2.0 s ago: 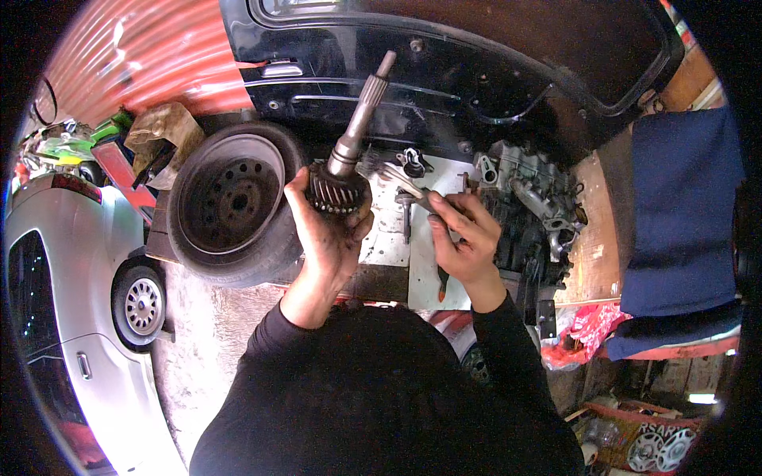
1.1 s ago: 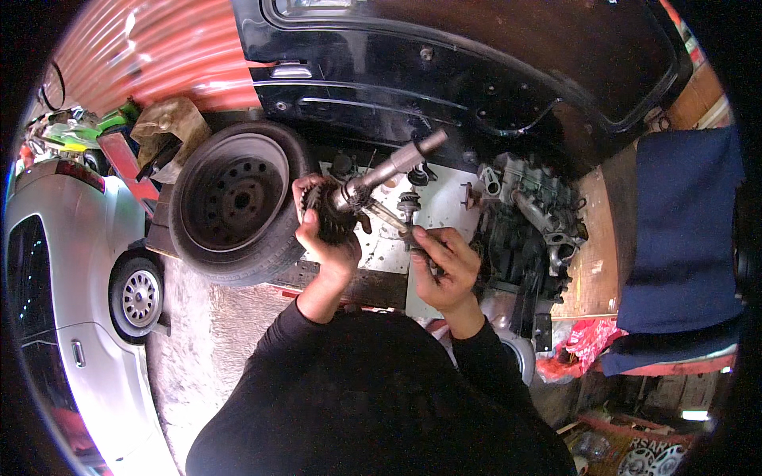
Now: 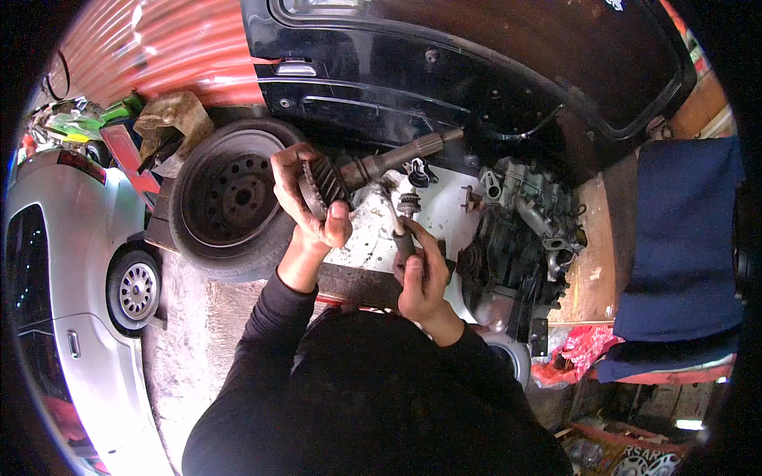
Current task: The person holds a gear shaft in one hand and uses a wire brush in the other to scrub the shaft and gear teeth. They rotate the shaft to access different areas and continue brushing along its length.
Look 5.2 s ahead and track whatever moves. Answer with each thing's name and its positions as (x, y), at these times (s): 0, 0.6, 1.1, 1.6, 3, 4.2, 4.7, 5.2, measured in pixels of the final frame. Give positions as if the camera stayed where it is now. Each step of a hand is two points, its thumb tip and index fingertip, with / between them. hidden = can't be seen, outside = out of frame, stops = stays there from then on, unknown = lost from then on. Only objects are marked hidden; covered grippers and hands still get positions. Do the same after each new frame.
long splined gear shaft: (371, 168) (382, 159) (378, 156) (376, 153) (375, 153) (371, 151) (370, 142) (366, 144)
small black-handled wire brush: (400, 232) (393, 222) (407, 214) (398, 223) (388, 214) (415, 202) (404, 212) (399, 211)
left hand: (341, 200)/(305, 150) (344, 192)/(309, 148) (351, 187)/(315, 142) (348, 185)/(311, 140) (323, 170)/(310, 135) (291, 175)/(330, 151) (293, 160)/(337, 147) (307, 155)/(361, 161)
right hand: (408, 253)/(404, 216) (409, 235)/(386, 222) (413, 240)/(412, 207) (405, 246)/(394, 215) (391, 238)/(390, 197) (406, 224)/(403, 189) (405, 230)/(399, 198) (403, 227)/(393, 190)

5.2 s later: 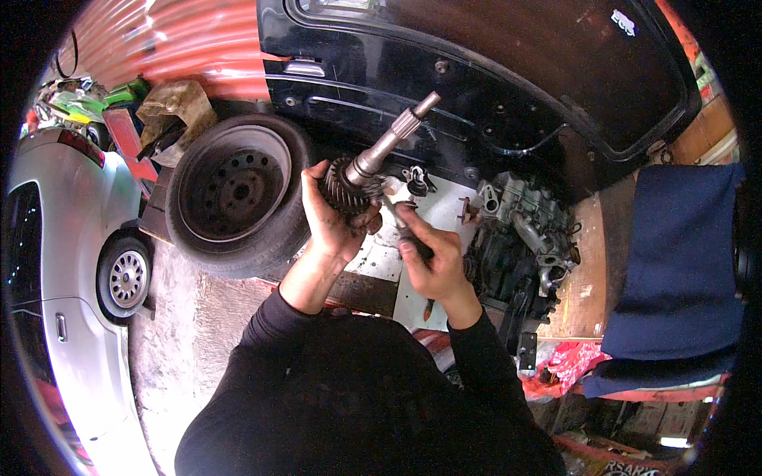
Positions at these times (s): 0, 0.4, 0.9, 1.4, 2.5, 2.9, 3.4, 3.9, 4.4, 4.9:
long splined gear shaft: (374, 156) (364, 147) (382, 178) (401, 206) (366, 167) (369, 161) (373, 166) (370, 147) (371, 146) (380, 155)
small black-handled wire brush: (401, 225) (412, 217) (423, 207) (438, 224) (401, 218) (403, 215) (401, 209) (408, 216) (423, 203) (424, 214)
left hand: (313, 162)/(367, 173) (318, 162)/(368, 171) (327, 161)/(383, 178) (341, 167)/(389, 195) (304, 158)/(358, 164) (309, 151)/(370, 167) (315, 156)/(376, 173) (307, 165)/(359, 167) (309, 167)/(351, 170) (314, 169)/(366, 172)
right hand: (404, 241)/(397, 203) (411, 235)/(408, 199) (421, 215)/(417, 189) (419, 225)/(421, 208) (397, 232)/(400, 206) (401, 235)/(399, 207) (404, 232)/(402, 202) (410, 233)/(411, 206) (421, 218)/(424, 194) (422, 229)/(425, 210)

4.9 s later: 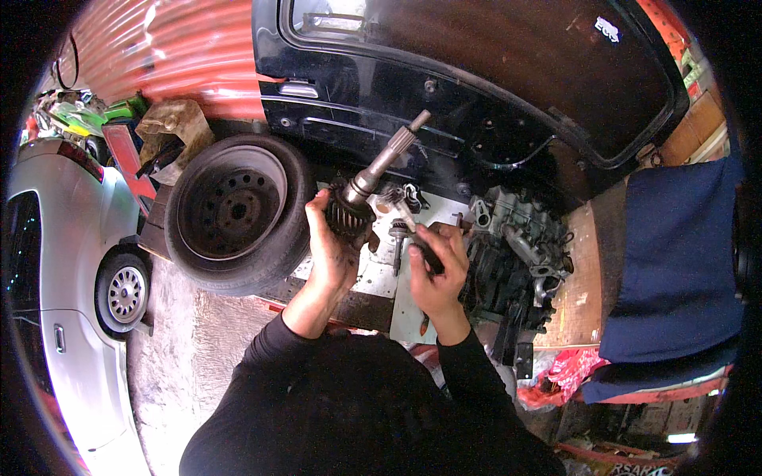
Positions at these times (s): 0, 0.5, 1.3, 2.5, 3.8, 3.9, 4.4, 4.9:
long splined gear shaft: (371, 176) (374, 179) (370, 174) (364, 182) (379, 219) (377, 222) (378, 219) (375, 204)
small black-handled wire brush: (414, 232) (406, 228) (403, 225) (398, 227) (413, 251) (416, 255) (397, 255) (419, 243)
left hand: (309, 192)/(358, 193) (325, 197)/(364, 198) (331, 201)/(355, 200) (335, 221)/(331, 195) (344, 230)/(377, 244) (343, 233)/(375, 248) (338, 233)/(375, 248) (331, 223)/(369, 239)
right hand: (413, 247)/(415, 228) (405, 241)/(408, 218) (404, 241)/(403, 219) (399, 246)/(395, 226) (418, 267)/(418, 246) (419, 268)/(420, 247) (403, 269)/(402, 251) (417, 255)/(420, 237)

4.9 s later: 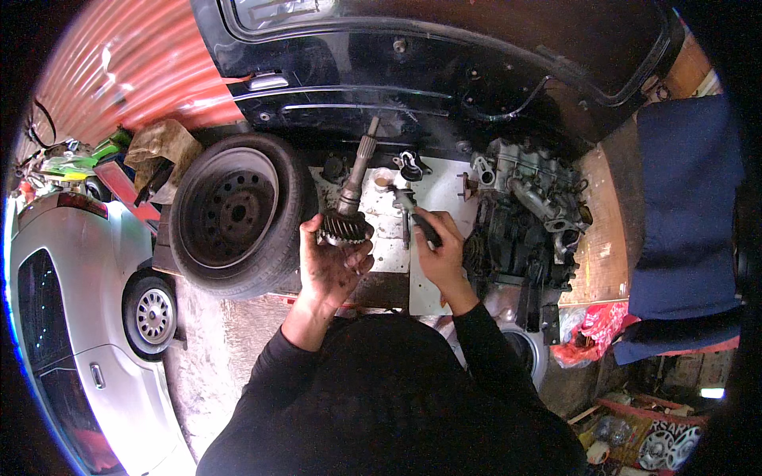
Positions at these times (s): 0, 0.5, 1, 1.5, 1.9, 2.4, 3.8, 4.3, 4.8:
long splined gear shaft: (355, 184) (361, 165) (370, 174) (349, 183) (366, 248) (376, 239) (365, 253) (368, 251) (367, 240)
small black-handled wire brush: (416, 215) (423, 217) (387, 224) (395, 242) (420, 238) (400, 254) (440, 227) (440, 224) (420, 250)
left hand: (312, 213)/(356, 221) (313, 192)/(359, 195) (307, 215)/(340, 181) (299, 216)/(299, 180) (352, 259)/(360, 207) (388, 243)/(384, 230) (376, 282)/(363, 238) (377, 278)/(365, 230) (391, 267)/(385, 230)
right hand: (416, 229)/(415, 209) (421, 232)/(422, 212) (398, 244)/(393, 224) (403, 261)/(395, 239) (400, 259)/(397, 239) (374, 271)/(376, 260) (448, 245)/(436, 222) (447, 238)/(436, 213) (437, 261)/(426, 237)

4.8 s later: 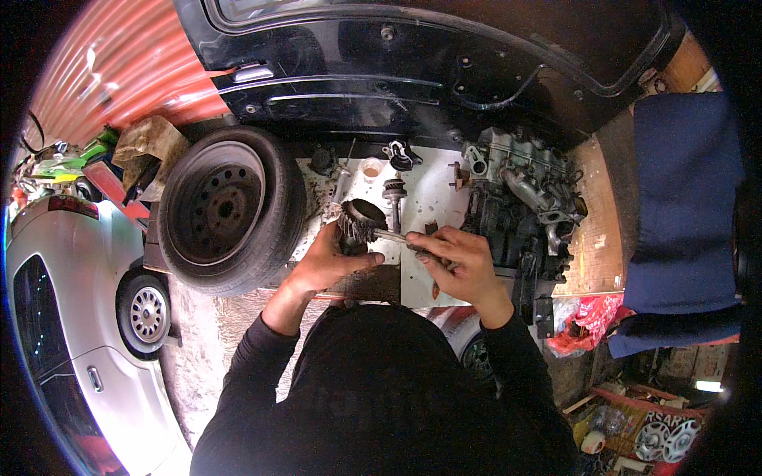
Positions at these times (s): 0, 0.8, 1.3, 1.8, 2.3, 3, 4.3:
long splined gear shaft: (355, 233) (347, 247) (354, 247) (343, 240) (359, 248) (344, 214) (359, 221)
small black-handled wire brush: (410, 243) (406, 226) (404, 233) (437, 232) (380, 248) (378, 226) hidden
left hand: (380, 261)/(374, 222) (356, 257)/(366, 235) (375, 244)/(369, 239) (355, 239)/(350, 236) (362, 249)/(356, 235) (350, 224)/(336, 214) (388, 216)/(376, 214)
right hand: (428, 254)/(416, 230) (418, 247)/(413, 227) (414, 255)/(399, 232) (428, 255)/(429, 239) (367, 282)/(367, 271) (373, 254)/(381, 247) (427, 293)/(430, 287)

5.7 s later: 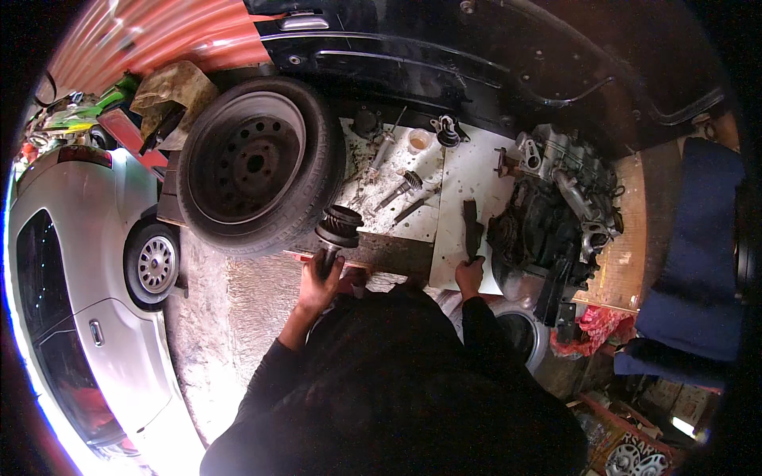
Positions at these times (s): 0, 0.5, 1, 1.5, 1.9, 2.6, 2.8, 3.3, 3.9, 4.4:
gear shaft with wide bearing: (335, 239) (348, 234) (356, 217) (377, 190) (384, 194) (417, 138) (411, 103) (430, 84) (446, 127) (456, 134)
large wooden wire brush: hidden (474, 228) (474, 208) (457, 193) (465, 184) (491, 132) (533, 91) (484, 60) (479, 138) (506, 172)
left hand: (343, 259)/(333, 263) (342, 252)/(341, 248) (343, 246)/(341, 232) (349, 202)/(370, 222) (349, 196)/(373, 225) (397, 157)/(389, 146) (400, 127)/(383, 119) (412, 111)/(393, 110) (429, 145)/(410, 135) (436, 157)/(420, 156)
right hand: (463, 262)/(476, 258) (461, 239)/(482, 233) (475, 221)/(470, 217) (450, 222)/(455, 189) (451, 212)/(465, 178) (485, 183)/(499, 136) (513, 146)/(534, 102) (491, 126)/(504, 78) (488, 187)/(498, 153) (487, 202)/(503, 178)

